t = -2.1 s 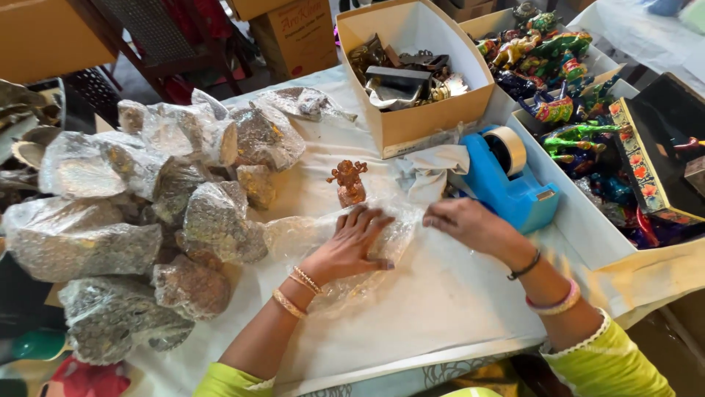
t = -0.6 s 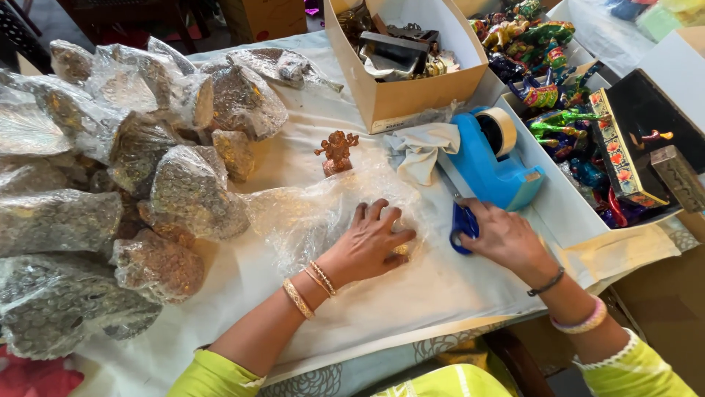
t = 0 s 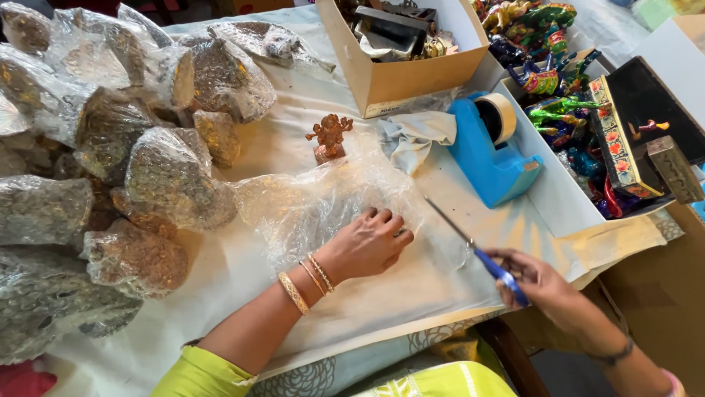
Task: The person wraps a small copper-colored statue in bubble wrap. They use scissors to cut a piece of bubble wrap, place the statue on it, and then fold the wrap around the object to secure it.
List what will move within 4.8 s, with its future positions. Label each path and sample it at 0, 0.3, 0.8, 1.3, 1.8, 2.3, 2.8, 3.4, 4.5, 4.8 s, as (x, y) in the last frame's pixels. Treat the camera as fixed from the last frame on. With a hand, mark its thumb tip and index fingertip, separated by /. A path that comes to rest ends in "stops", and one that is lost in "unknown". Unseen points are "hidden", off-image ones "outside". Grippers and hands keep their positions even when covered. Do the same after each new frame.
blue-handled scissors: (480, 254) (477, 285) (461, 288) (459, 285) (458, 286) (465, 281) (464, 280) (458, 272) stops
right hand: (500, 281)/(487, 254) (504, 309)/(472, 291) (476, 307)/(458, 293) (475, 304)/(457, 299) (469, 307)/(460, 304) (481, 299)/(461, 288) (481, 296)/(461, 285) (471, 290)/(458, 290) (474, 295)/(463, 290) (475, 288)/(460, 287)

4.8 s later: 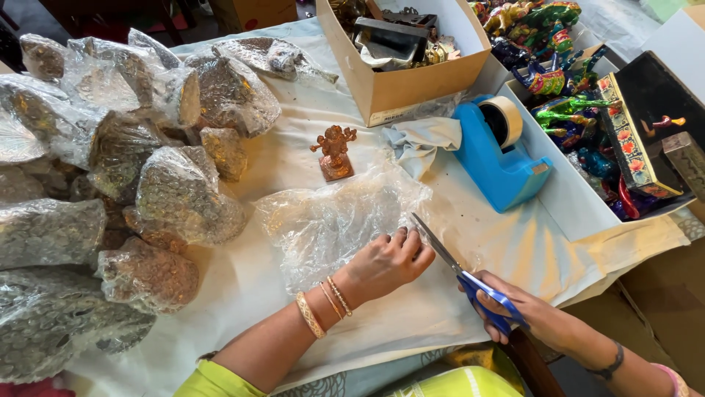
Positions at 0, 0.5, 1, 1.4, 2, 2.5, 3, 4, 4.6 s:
blue-handled scissors: (466, 277) (467, 276) (466, 273) (470, 283) (475, 289) (474, 287) (471, 278) (466, 271) (471, 264)
left hand: (410, 253)/(416, 242) (407, 253)/(412, 245) (408, 255)/(414, 245) (407, 254)/(411, 246) (404, 249)/(411, 241) (410, 253)/(416, 244) (412, 258)/(418, 249) (418, 260)/(419, 254) (421, 269)/(426, 262)
right hand: (480, 292)/(466, 290) (479, 292)/(468, 292) (475, 289)/(468, 286) (487, 296)/(468, 298) (494, 303)/(469, 300) (489, 299)/(469, 299) (489, 290)/(467, 293) (481, 282)/(470, 289) (480, 275)/(475, 283)

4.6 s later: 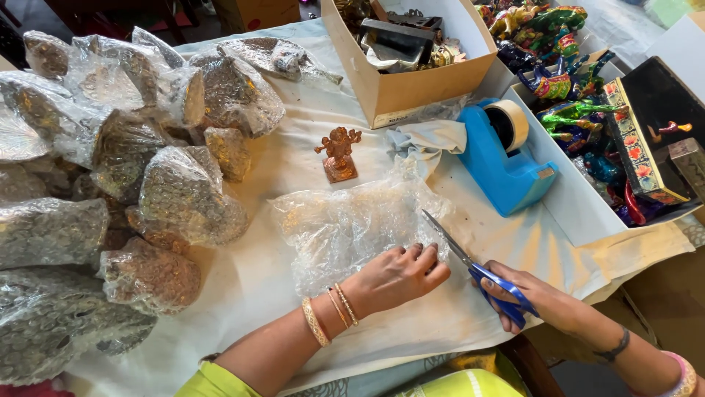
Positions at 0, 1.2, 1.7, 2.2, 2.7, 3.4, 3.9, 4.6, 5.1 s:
blue-handled scissors: (475, 268) (474, 261) (494, 260) (482, 253) (467, 241) (474, 250) (468, 244) (469, 242) (462, 235)
clear bubble wrap sheet: (355, 229) (370, 250) (376, 240) (372, 235) (372, 240) (379, 268) stops
left hand: (425, 272)/(430, 266) (392, 211)/(379, 184) (401, 205)/(390, 176) (422, 239)/(404, 198) (423, 245)/(400, 207) (414, 235)/(403, 204) (410, 247)/(400, 206) stops
right hand: (484, 279)/(479, 288) (484, 280)/(472, 270) (507, 279)/(497, 276) (492, 270)/(493, 277) (470, 254)/(475, 263) (482, 263)/(491, 271) (474, 256)/(479, 263) (476, 256)/(483, 262) (467, 246)/(474, 256)

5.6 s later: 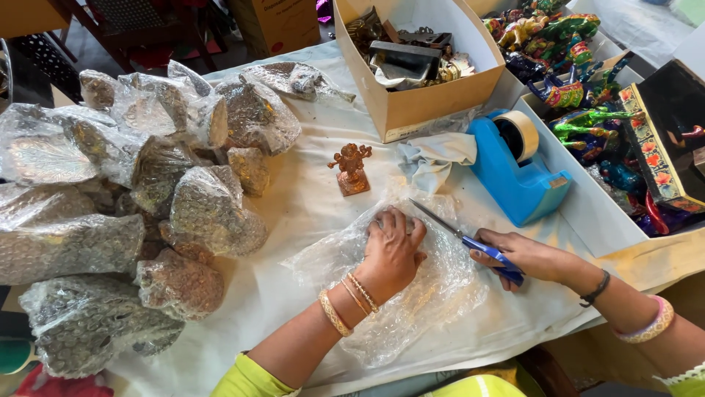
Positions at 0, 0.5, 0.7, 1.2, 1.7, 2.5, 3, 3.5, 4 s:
blue-handled scissors: (467, 240) (456, 232) (455, 232) (448, 225) (441, 219) (438, 213) (476, 200) (519, 219) (529, 242)
small bubble wrap scrap: hidden hidden hidden hidden hidden (426, 197) (426, 197) (432, 189) (396, 177)
left hand: (422, 256)/(412, 219) (422, 255)/(413, 217) (422, 255)/(413, 218) (421, 254)/(414, 218) (422, 254)/(414, 218) (421, 255)/(414, 218) (419, 252)/(413, 220) (421, 213)/(440, 191) (371, 166)/(386, 156)
right hand: (472, 253)/(481, 260) (461, 248)/(472, 248) (460, 245)/(471, 246) (454, 238)/(465, 238) (448, 236)/(461, 229) (447, 233)/(455, 222) (474, 223)/(478, 214) (500, 242)/(523, 222) (531, 275)/(538, 234)

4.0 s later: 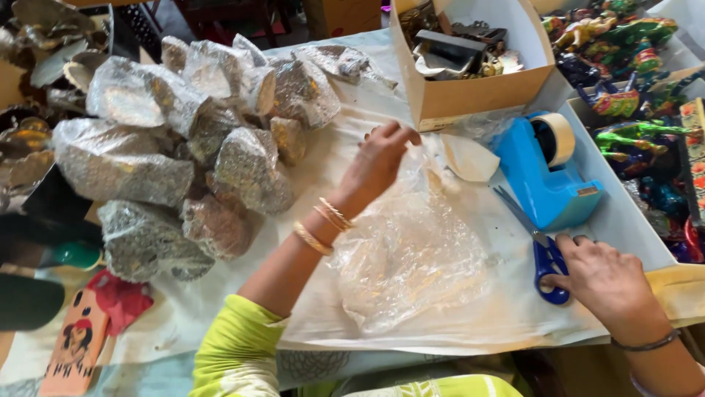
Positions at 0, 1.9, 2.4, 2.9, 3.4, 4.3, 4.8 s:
blue-handled scissors: (540, 240) (558, 282) stops
clear bubble wrap sheet: (405, 256) (405, 256) (405, 256) (405, 256) (427, 245) (396, 223) (394, 222)
pale cloth rag: (463, 160) (450, 168) (457, 165) (446, 161) (474, 146) (456, 144) (457, 136)
right hand: (549, 283)/(565, 244) (445, 194)/(427, 169) (435, 183)/(427, 166) (427, 161)/(423, 156) (409, 174)/(404, 175) (419, 178)/(418, 176) (419, 121)/(427, 124)

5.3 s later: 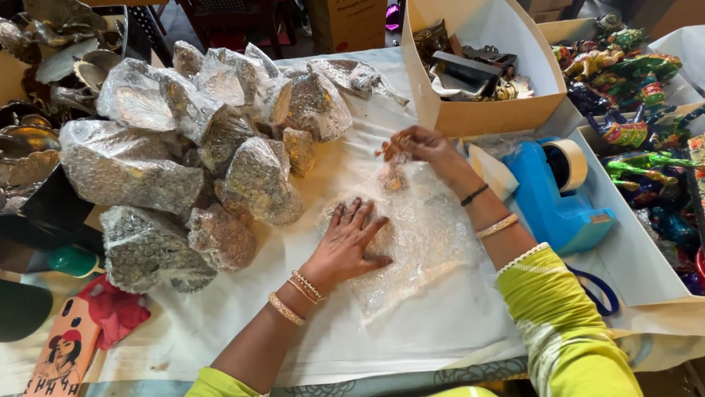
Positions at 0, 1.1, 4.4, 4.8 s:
small copper statue: (394, 160) (348, 211) (384, 231) (381, 233)
left hand: (390, 262)/(385, 217) (353, 224)/(349, 186) (350, 223)/(352, 200) (341, 227)/(344, 212)
right hand: (401, 148)/(392, 143) (362, 222)/(354, 208) (644, 369)/(569, 353) (398, 240)/(391, 207)

